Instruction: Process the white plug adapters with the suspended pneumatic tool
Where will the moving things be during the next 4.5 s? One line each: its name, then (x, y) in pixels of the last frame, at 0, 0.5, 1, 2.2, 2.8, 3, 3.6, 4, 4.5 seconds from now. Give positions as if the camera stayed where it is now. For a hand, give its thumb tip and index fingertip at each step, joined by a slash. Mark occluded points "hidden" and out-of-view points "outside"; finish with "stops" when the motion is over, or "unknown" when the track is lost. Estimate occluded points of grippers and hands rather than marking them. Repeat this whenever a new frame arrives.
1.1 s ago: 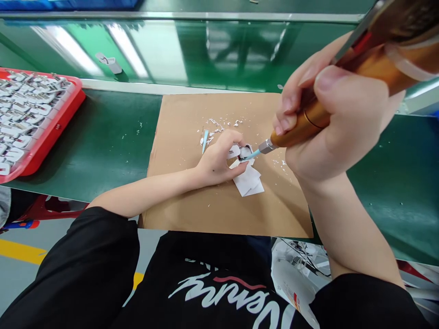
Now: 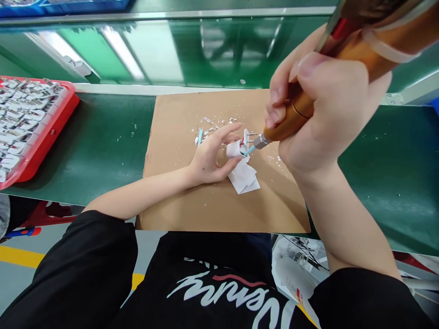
orange pneumatic dispensing tool: (357, 57) (352, 56) (354, 58) outside (414, 2) (422, 3) hidden hidden hidden
white plug adapter: (237, 148) (240, 148) (242, 149) hidden (214, 28) stops
white plug adapter: hidden (279, 67) (279, 67) hidden hidden (244, 111) (243, 125) (242, 133) (247, 142)
left hand: (244, 160)/(242, 125) (241, 160)/(242, 132) (241, 158)/(245, 138) unknown
right hand: (295, 66)/(297, 92) (288, 71)/(292, 92) (298, 65)/(296, 87) (298, 55)/(299, 79) (297, 58)/(300, 76) (299, 52)/(292, 80) (316, 32)/(295, 80) (323, 26)/(290, 78) (317, 28)/(290, 81)

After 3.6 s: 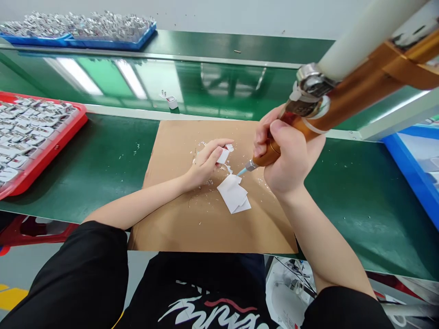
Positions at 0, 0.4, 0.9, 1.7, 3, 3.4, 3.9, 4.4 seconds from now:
white plug adapter: (233, 155) (232, 161) (236, 170) (236, 172) (235, 172) stops
right hand: (276, 109)/(267, 131) (279, 108)/(265, 129) (276, 107)/(265, 130) (278, 104)/(264, 132) (277, 106)/(268, 136) (284, 105)/(269, 132) (287, 105)/(269, 134) (288, 104)/(270, 133)

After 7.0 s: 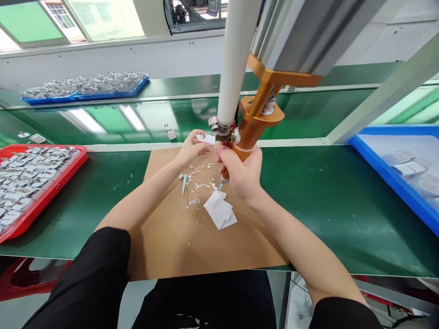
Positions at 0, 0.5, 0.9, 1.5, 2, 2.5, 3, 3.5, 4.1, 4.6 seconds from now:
orange pneumatic dispensing tool: (251, 130) (249, 130) (239, 142) (232, 147) stops
white plug adapter: (206, 140) (178, 190) (176, 200) (172, 201) stops
left hand: (208, 147)/(204, 140) (209, 191)/(212, 178) (213, 200)/(219, 182) (214, 199)/(219, 180) (215, 201)/(217, 181) (215, 201)/(217, 179) (215, 202)/(216, 179) (215, 202)/(211, 187) (213, 198)/(213, 186) (213, 198)/(214, 185)
right hand: (217, 143)/(223, 151) (218, 140)/(221, 151) (209, 149)/(213, 156) (208, 147)/(216, 159) (211, 147)/(217, 158) (211, 149)/(218, 163) (212, 144)/(219, 163) (209, 143)/(216, 158) (214, 147)/(215, 160) (214, 146)/(217, 163)

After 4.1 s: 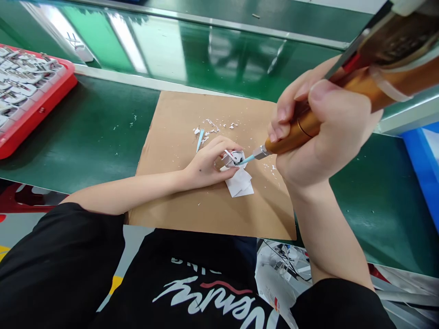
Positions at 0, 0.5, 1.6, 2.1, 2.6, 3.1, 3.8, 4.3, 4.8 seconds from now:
orange pneumatic dispensing tool: (374, 87) (372, 87) (388, 82) (419, 47) (404, 56) outside outside (436, 48) (438, 52)
white plug adapter: (235, 158) (236, 159) (249, 157) (228, 62) (274, 49) stops
folded white tissue: (239, 183) (239, 183) (239, 183) (239, 183) (239, 183) (245, 175) (251, 175) (253, 174) (248, 171)
left hand: (237, 166)/(243, 152) (237, 166)/(244, 151) (234, 164)/(243, 152) (228, 71)/(223, 68) (236, 127)/(240, 124) (242, 159)/(240, 163) (244, 173)/(240, 168) (246, 168)/(242, 171) (239, 162)/(242, 165)
right hand: (307, 82)/(304, 108) (308, 81)/(304, 113) (312, 79)/(308, 100) (313, 74)/(302, 94) (305, 82)/(308, 96) (318, 71)/(305, 101) (309, 77)/(303, 103) (317, 71)/(305, 97) (322, 64)/(319, 91)

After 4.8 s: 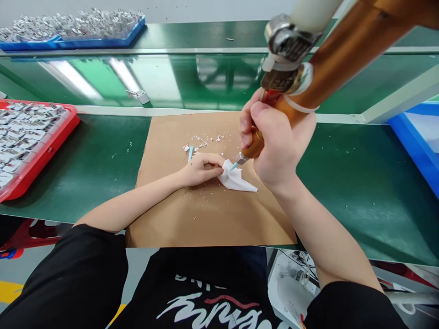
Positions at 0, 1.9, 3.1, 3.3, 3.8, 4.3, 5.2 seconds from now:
orange pneumatic dispensing tool: (322, 75) (298, 92) (317, 96) (318, 90) (309, 96) (303, 100) (304, 102)
white plug adapter: hidden (210, 108) (214, 158) (214, 164) (210, 166) (208, 169) (206, 168)
left hand: (225, 171)/(230, 173) (199, 118)/(200, 111) (219, 171)/(233, 158) (219, 176)/(233, 161) (222, 176)/(218, 169) (227, 180)/(217, 172) (227, 181)/(217, 173)
right hand: (248, 91)/(259, 108) (243, 112)/(256, 125) (242, 110)/(250, 127) (245, 100)/(250, 122) (240, 100)/(248, 125) (236, 106)/(247, 128) (233, 100)/(251, 135)

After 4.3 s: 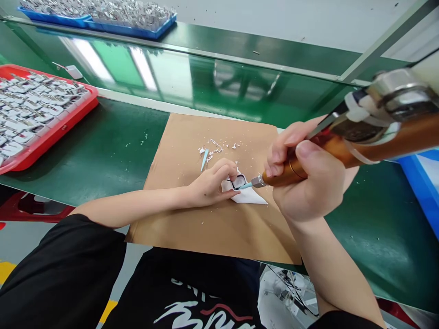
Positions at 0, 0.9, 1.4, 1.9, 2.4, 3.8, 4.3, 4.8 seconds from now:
orange pneumatic dispensing tool: (377, 144) (378, 147) (379, 145) (378, 142) (379, 141) (382, 129) (397, 125) (382, 125)
white plug adapter: (237, 182) (238, 182) (239, 184) (238, 186) (242, 186) (245, 187) (249, 117) (245, 99)
left hand: (240, 191)/(232, 182) (240, 192)/(233, 183) (239, 192)/(233, 182) (236, 191)/(238, 180) (236, 191)/(241, 177) (231, 189)/(242, 176) (232, 130)/(230, 117) unknown
right hand: (291, 131)/(296, 154) (293, 126)/(297, 161) (295, 129)/(298, 160) (295, 128)/(297, 154) (292, 131)/(295, 155) (297, 125)/(291, 146) (303, 127)/(289, 149) (292, 134)/(288, 153)

